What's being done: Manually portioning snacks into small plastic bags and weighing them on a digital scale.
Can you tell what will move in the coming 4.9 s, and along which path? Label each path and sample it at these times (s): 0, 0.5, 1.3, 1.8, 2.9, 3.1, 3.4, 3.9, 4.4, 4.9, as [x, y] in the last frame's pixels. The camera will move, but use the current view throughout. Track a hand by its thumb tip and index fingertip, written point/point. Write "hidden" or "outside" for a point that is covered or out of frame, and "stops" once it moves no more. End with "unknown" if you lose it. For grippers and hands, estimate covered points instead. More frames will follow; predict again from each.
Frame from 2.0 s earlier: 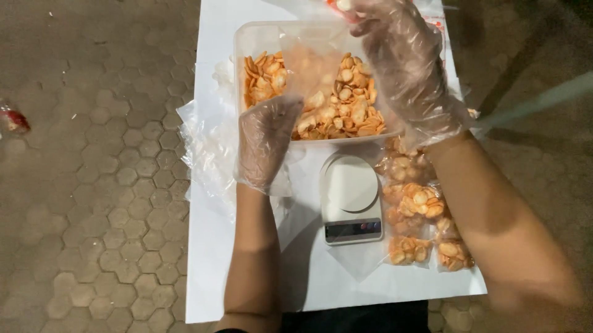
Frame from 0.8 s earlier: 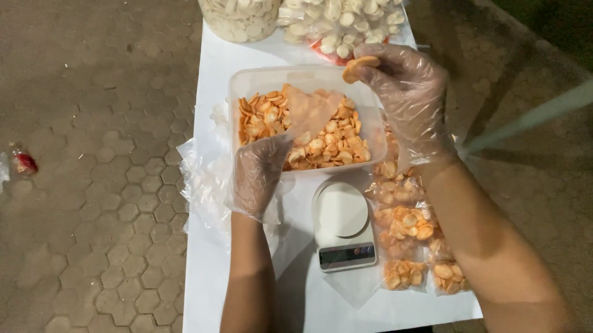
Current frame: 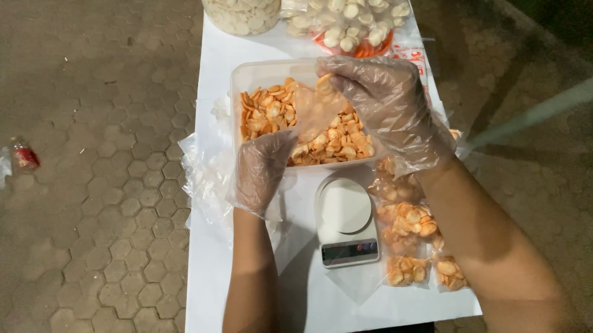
clear plastic bag of orange chips: [317, 109] [306, 102] [309, 104] [312, 107] [321, 108] [324, 108] [320, 111] [319, 109] [298, 100] [297, 100]
orange chip: hidden hidden hidden hidden [361, 92] [363, 69] [356, 93] hidden hidden hidden
left hand: [297, 138]/[288, 158] [291, 134]/[290, 136] [293, 129]/[287, 158] [294, 135]/[291, 140] [295, 133]/[289, 154] [293, 136]/[278, 157] [294, 137]/[280, 157] [294, 136]/[279, 158] [284, 132]/[282, 141] [284, 127]/[275, 157]
right hand: [330, 79]/[325, 65] [334, 91]/[331, 87] [346, 121]/[339, 115] [333, 72]/[335, 55] [342, 92]/[346, 83] [352, 70]/[352, 59] [332, 95]/[332, 81] [337, 88]/[324, 68] [309, 125]/[313, 103] [309, 133]/[311, 127]

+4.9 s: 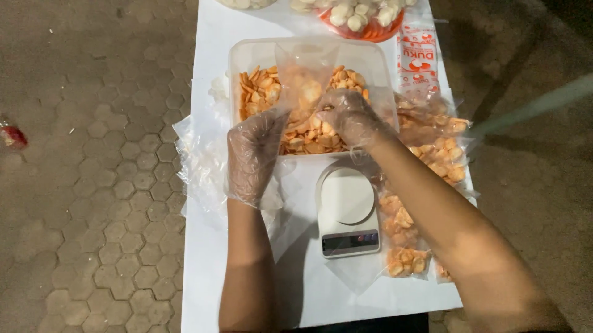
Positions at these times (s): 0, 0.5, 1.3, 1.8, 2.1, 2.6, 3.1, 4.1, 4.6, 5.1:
clear plastic bag of orange chips: [304, 81] [317, 92] [315, 87] [315, 87] [320, 88] [326, 95] [321, 92] [321, 89] [365, 98] [397, 134]
orange chip: [327, 108] [373, 59] hidden hidden hidden hidden hidden hidden hidden hidden
orange chip: hidden hidden hidden hidden [370, 80] [375, 65] hidden hidden hidden hidden
left hand: [288, 112]/[278, 144] [291, 122]/[286, 136] [285, 120]/[285, 136] [289, 115]/[289, 134] [288, 119]/[280, 139] [294, 124]/[293, 137] [291, 122]/[297, 120] [306, 116]/[281, 146] [349, 131]/[312, 158] [363, 158]/[353, 100]
right hand: [312, 118]/[315, 112] [356, 37]/[364, 17] [332, 89]/[328, 70] [331, 117]/[328, 108] [349, 82]/[351, 63] [345, 77]/[348, 56] [389, 74]/[390, 51] [447, 111]/[449, 105] [495, 102]/[487, 63] [437, 117]/[453, 105]

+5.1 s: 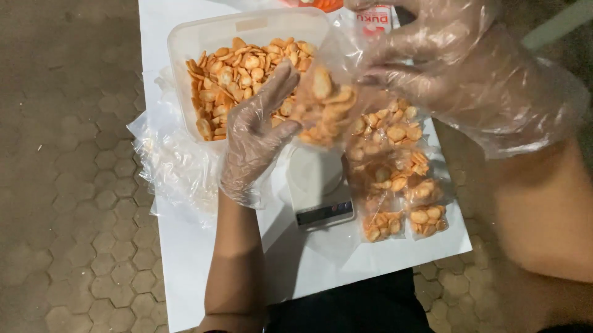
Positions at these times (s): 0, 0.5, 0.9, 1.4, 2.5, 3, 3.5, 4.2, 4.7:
clear plastic bag of orange chips: [329, 97] [306, 125] [332, 137] [363, 163] [334, 171] [334, 171] [326, 163] [181, 214] [178, 213]
left hand: [300, 127]/[285, 69] [286, 136]/[292, 76] [335, 163]/[341, 132] [357, 180]/[363, 165] [264, 196]/[278, 183] [291, 182]/[285, 174] [321, 174]/[307, 164] [190, 231]/[182, 226] [187, 226]/[178, 228]
right hand: [358, 73]/[373, 59] [331, 103]/[329, 61] [343, 121]/[347, 65] [469, 140]/[474, 131] [465, 141]/[462, 149] [459, 143]/[457, 150] [461, 141]/[466, 145] [363, 253]/[339, 256] [331, 253]/[315, 249]

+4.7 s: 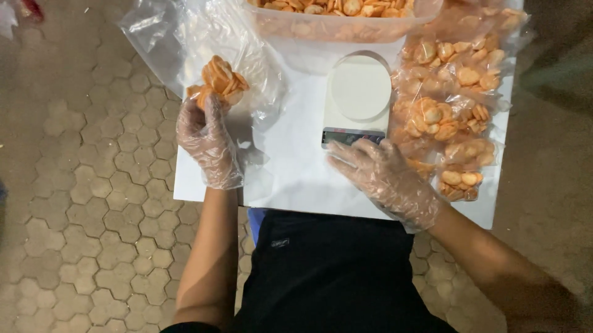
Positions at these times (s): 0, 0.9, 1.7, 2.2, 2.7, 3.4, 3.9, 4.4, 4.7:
clear plastic bag of orange chips: [204, 72] [165, 80] [240, 43] outside outside [356, 48] [373, 87] stops
empty clear plastic bag: [347, 166] [301, 147] [311, 120] stops
left hand: [210, 93]/[200, 93] [176, 106]/[174, 105] [236, 62]/[201, 35] outside outside [335, 47]/[324, 43] [329, 76]/[313, 72] [214, 92]/[232, 122] [272, 122]/[237, 100]
right hand: [348, 172]/[332, 163] [284, 99]/[284, 89] [532, 157]/[538, 147] [543, 160]/[551, 154] [540, 158]/[545, 152] [534, 156]/[538, 151] [534, 156]/[537, 151] [546, 160]/[544, 153] [550, 162]/[544, 155]

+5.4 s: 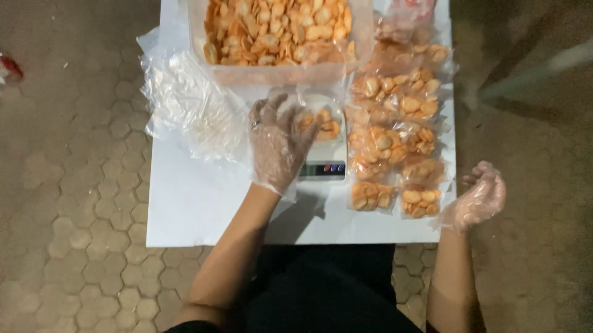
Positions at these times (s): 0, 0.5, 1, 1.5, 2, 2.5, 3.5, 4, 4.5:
clear plastic bag of orange chips: [320, 118] [334, 1] outside outside [373, 7] [377, 4] [360, 34] [358, 22] [353, 27]
left hand: [320, 120]/[293, 97] [308, 5]/outside outside [330, 13]/outside [344, 28]/[346, 1] [359, 13]/outside [336, 10]/[348, 22] outside/[340, 14] outside/[359, 5]
right hand: [487, 170]/[482, 167] [490, 163]/[482, 160] [457, 42]/outside outside outside [371, 36]/[385, 1] [374, 39]/[377, 30] [371, 75]/outside [378, 64]/[385, 23]

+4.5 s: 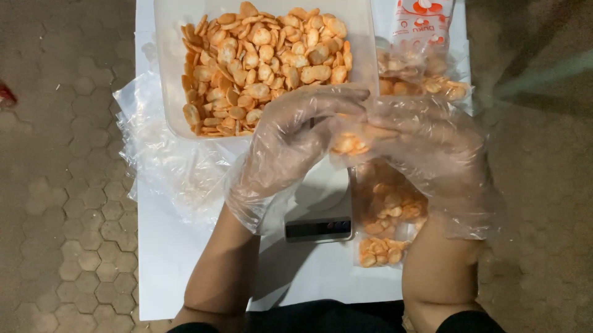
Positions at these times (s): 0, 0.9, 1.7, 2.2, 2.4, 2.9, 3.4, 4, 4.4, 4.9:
clear plastic bag of orange chips: [354, 137] [356, 143] [322, 140] [395, 118] [416, 122] [397, 132] [405, 136] stops
empty clear plastic bag: hidden hidden hidden hidden hidden hidden hidden [253, 275] [253, 275] [237, 271]
left hand: [335, 125]/[361, 117] [341, 133]/[358, 133] [309, 131]/[320, 123] [320, 123]/[329, 107] [283, 97]/[294, 83] [206, 62]/[208, 44] [154, 64]/[150, 103] [185, 199]/[154, 205] [184, 199]/[161, 206] [189, 201]/[173, 213]
right hand: [387, 158]/[394, 107] [382, 125]/[375, 115] [320, 144]/[328, 118] [413, 112]/[411, 103] [441, 114]/[430, 101] [417, 121]/[406, 115] [468, 100]/[471, 87] [335, 191]/[324, 183] [257, 221]/[245, 182] [248, 230]/[242, 192]

